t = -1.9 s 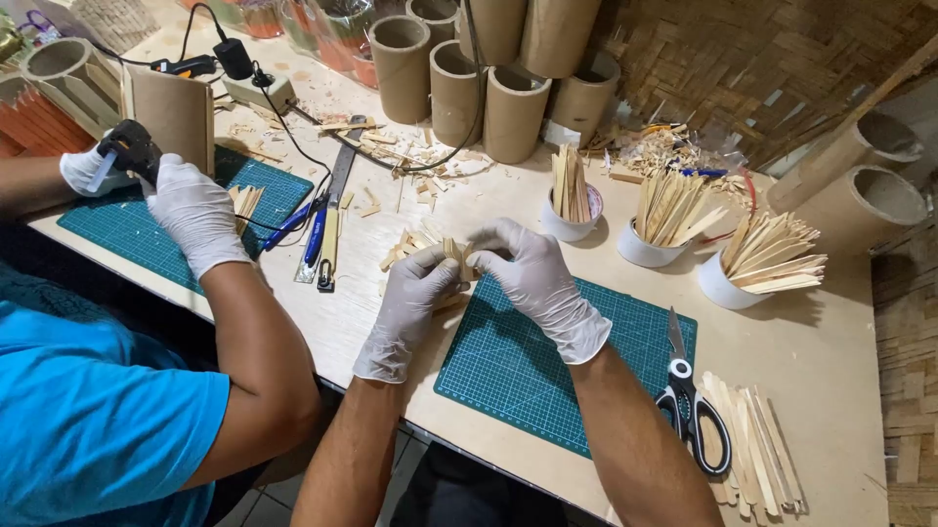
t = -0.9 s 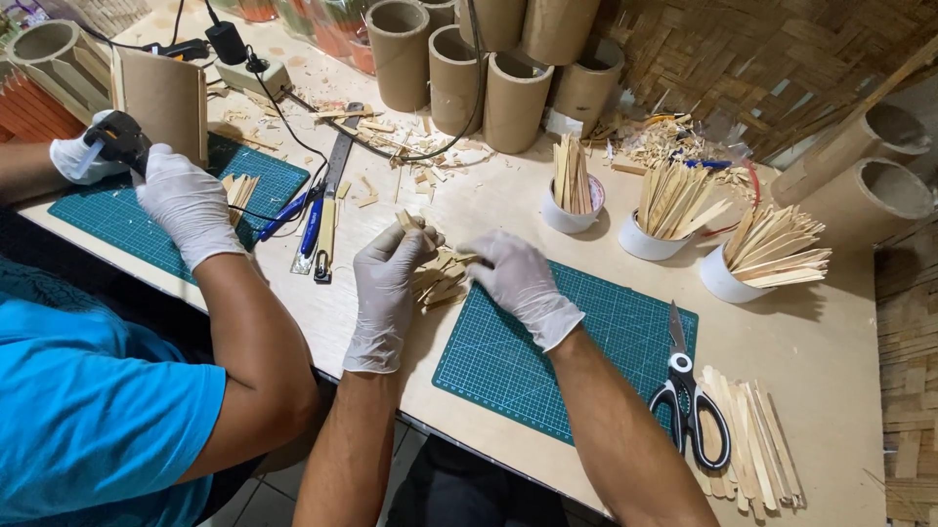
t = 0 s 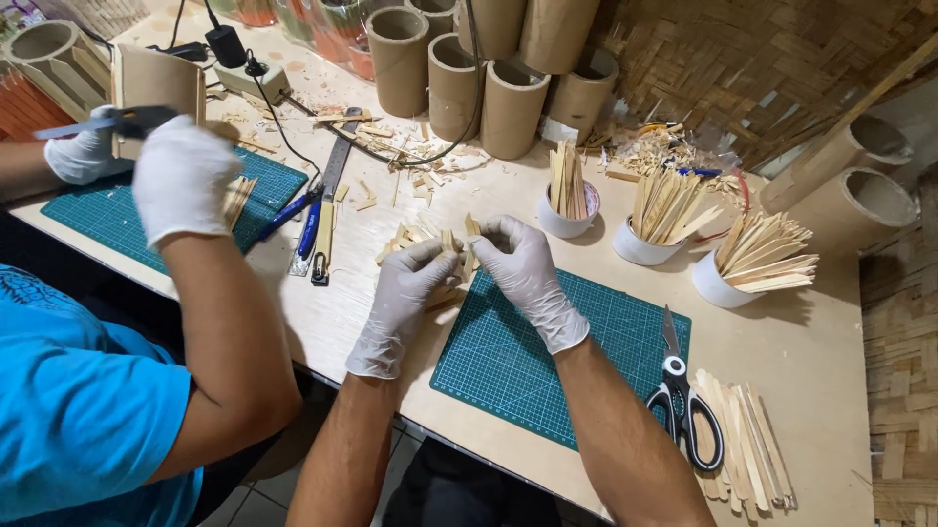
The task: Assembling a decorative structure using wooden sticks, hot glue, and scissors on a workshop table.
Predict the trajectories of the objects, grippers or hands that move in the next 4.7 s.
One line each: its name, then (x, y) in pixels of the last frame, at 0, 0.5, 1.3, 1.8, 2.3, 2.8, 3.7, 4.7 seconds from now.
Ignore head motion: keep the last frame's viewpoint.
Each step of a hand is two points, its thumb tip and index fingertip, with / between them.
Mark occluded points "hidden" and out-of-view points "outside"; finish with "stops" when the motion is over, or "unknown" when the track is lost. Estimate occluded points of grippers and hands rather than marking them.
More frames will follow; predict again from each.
bundle of short wooden stick pieces: (450, 244) (455, 241) (445, 238) (447, 243) (451, 251) (430, 237) (425, 237) (408, 230)
left hand: (455, 253)/(453, 244) (465, 254)/(458, 244) (454, 248)/(452, 233) (465, 250)/(465, 243) (458, 246)/(457, 251) (441, 237)/(442, 237) (435, 246)/(439, 236) (423, 232)/(419, 226)
right hand: (466, 238)/(466, 231) (460, 240)/(467, 237) (463, 242)/(468, 226) (458, 258)/(461, 244) (471, 246)/(464, 243) (445, 241)/(455, 243) (431, 276)/(430, 243) (464, 271)/(462, 261)

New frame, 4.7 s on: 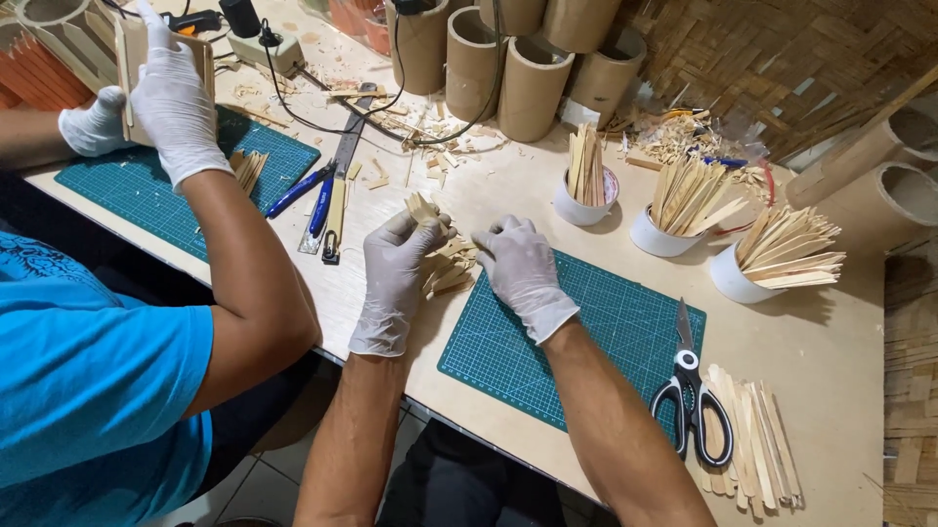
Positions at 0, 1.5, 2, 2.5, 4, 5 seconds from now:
bundle of short wooden stick pieces: (424, 211) (462, 227) (458, 225) (444, 225) (472, 244) (397, 210)
left hand: (439, 214)/(435, 207) (481, 242)/(473, 232) (482, 237)/(472, 220) (466, 237)/(463, 227) (490, 259)/(482, 239) (424, 212)/(416, 201)
right hand: (478, 255)/(476, 245) (478, 237)/(491, 180) (470, 236)/(474, 211) (470, 248)/(457, 189) (462, 256)/(464, 225) (452, 272)/(446, 263)

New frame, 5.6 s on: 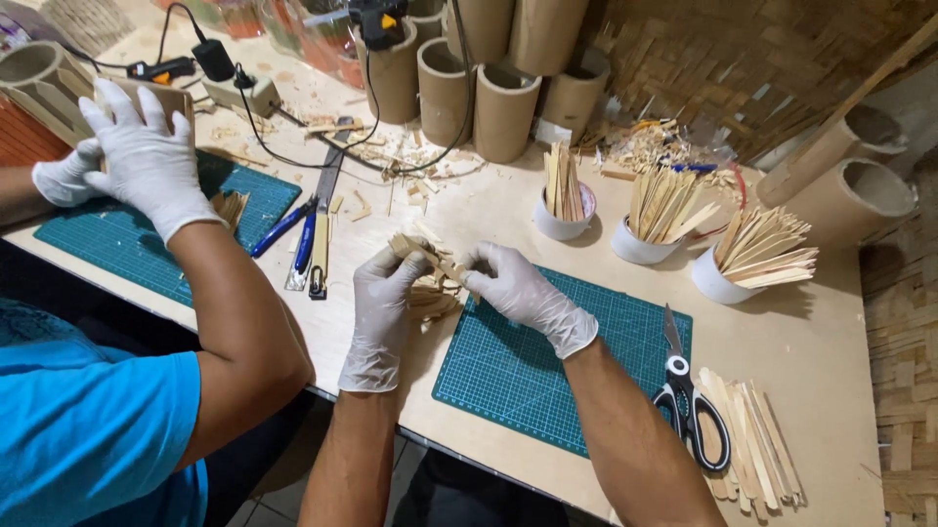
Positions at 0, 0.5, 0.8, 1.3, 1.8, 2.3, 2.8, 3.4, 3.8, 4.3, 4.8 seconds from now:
bundle of short wooden stick pieces: (409, 247) (434, 254) (431, 251) (431, 252) (428, 250) (428, 250) (403, 244) (418, 243) (437, 249) (438, 250) (400, 241)
left hand: (429, 249)/(426, 240) (462, 263)/(456, 262) (458, 261)/(451, 257) (450, 265)/(445, 253) (444, 258)/(447, 253) (446, 254)/(442, 250) (431, 247)/(425, 253) (434, 251)/(429, 241) (455, 257)/(450, 254) (460, 258)/(451, 242) (424, 244)/(413, 234)
right hand: (463, 281)/(459, 280) (452, 258)/(452, 251) (456, 256)/(454, 249) (457, 272)/(443, 258) (470, 242)/(468, 228) (441, 254)/(452, 260) (453, 258)/(451, 247) (469, 247)/(465, 230) (461, 250)/(456, 241) (464, 258)/(458, 209) (445, 279)/(442, 267)

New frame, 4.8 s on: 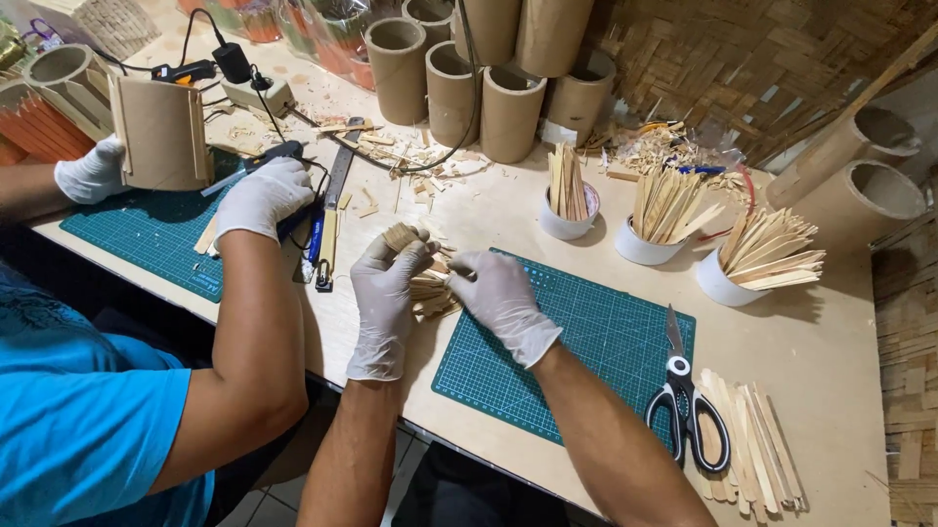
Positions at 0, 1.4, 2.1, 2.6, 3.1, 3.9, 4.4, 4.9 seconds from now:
bundle of short wooden stick pieces: (403, 237) (449, 251) (391, 240) (390, 238) (425, 247) (422, 246) (424, 249) (434, 248)
left hand: (427, 240)/(417, 231) (473, 269)/(462, 249) (417, 238)/(411, 234) (406, 239)/(403, 229) (448, 257)/(444, 248) (444, 252)/(444, 239) (449, 257)/(447, 250) (447, 252)/(445, 229)
right hand: (448, 276)/(445, 264) (453, 248)/(461, 234) (455, 273)/(446, 261) (452, 286)/(442, 286) (443, 257)/(446, 239) (444, 262)/(442, 249) (440, 265)/(442, 246) (444, 261)/(452, 243)

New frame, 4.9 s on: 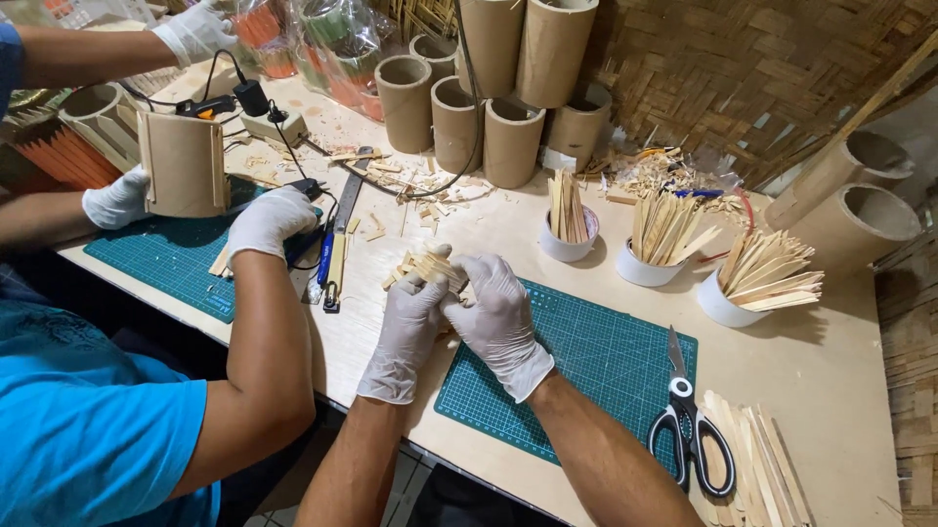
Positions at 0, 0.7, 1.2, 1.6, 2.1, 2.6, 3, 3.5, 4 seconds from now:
bundle of short wooden stick pieces: (437, 269) (440, 282) (443, 285) (434, 270) (386, 259) (379, 257) (388, 259) (419, 265) (414, 263)
left hand: (449, 274)/(448, 252) (445, 266)/(452, 267) (433, 260)/(440, 260) (425, 274)/(445, 248) (369, 259)/(385, 239) (362, 258)/(374, 235) (370, 258)/(382, 239) (401, 259)/(416, 246) (392, 259)/(413, 245)
right hand: (446, 282)/(454, 265) (442, 300)/(446, 289) (431, 292)/(445, 279) (434, 293)/(452, 269) (435, 322)/(434, 301) (454, 299)/(450, 293) (456, 293)/(446, 288) (454, 301)/(447, 301) (423, 298)/(420, 282)

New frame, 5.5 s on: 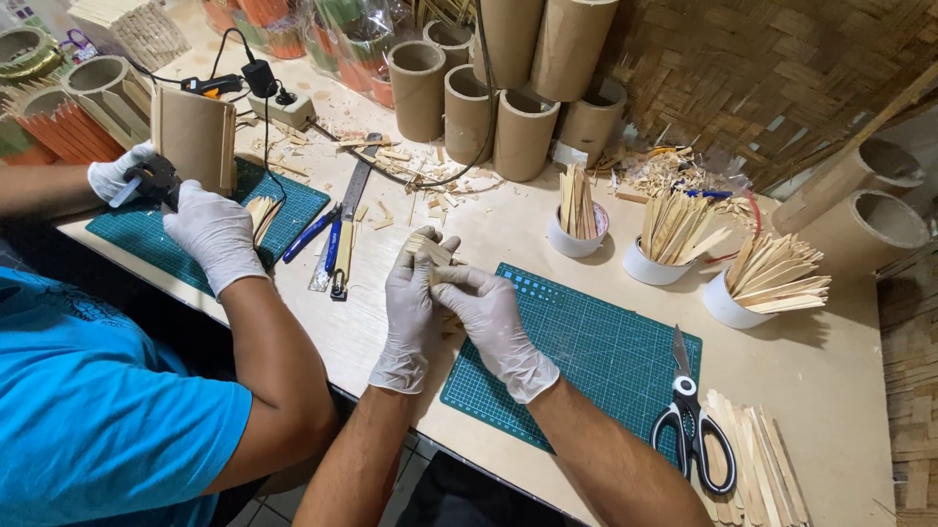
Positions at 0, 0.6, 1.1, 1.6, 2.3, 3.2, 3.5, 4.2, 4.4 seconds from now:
bundle of short wooden stick pieces: (429, 252) (460, 258) (463, 260) (466, 264) (478, 277) (463, 267) stops
left hand: (425, 251)/(432, 235) (452, 261)/(463, 243) (458, 263)/(471, 243) (469, 271)/(479, 246) (470, 277)/(489, 257) (449, 258)/(464, 237) (443, 256)/(459, 238) (448, 259)/(465, 239) (455, 251)/(463, 242)
right hand: (426, 286)/(430, 271) (476, 256)/(475, 243) (475, 257)/(469, 248) (484, 268)/(477, 253) (493, 278)/(499, 265) (481, 280)/(470, 262) (475, 276)/(468, 264) (453, 278)/(467, 240) (462, 281)/(464, 239)

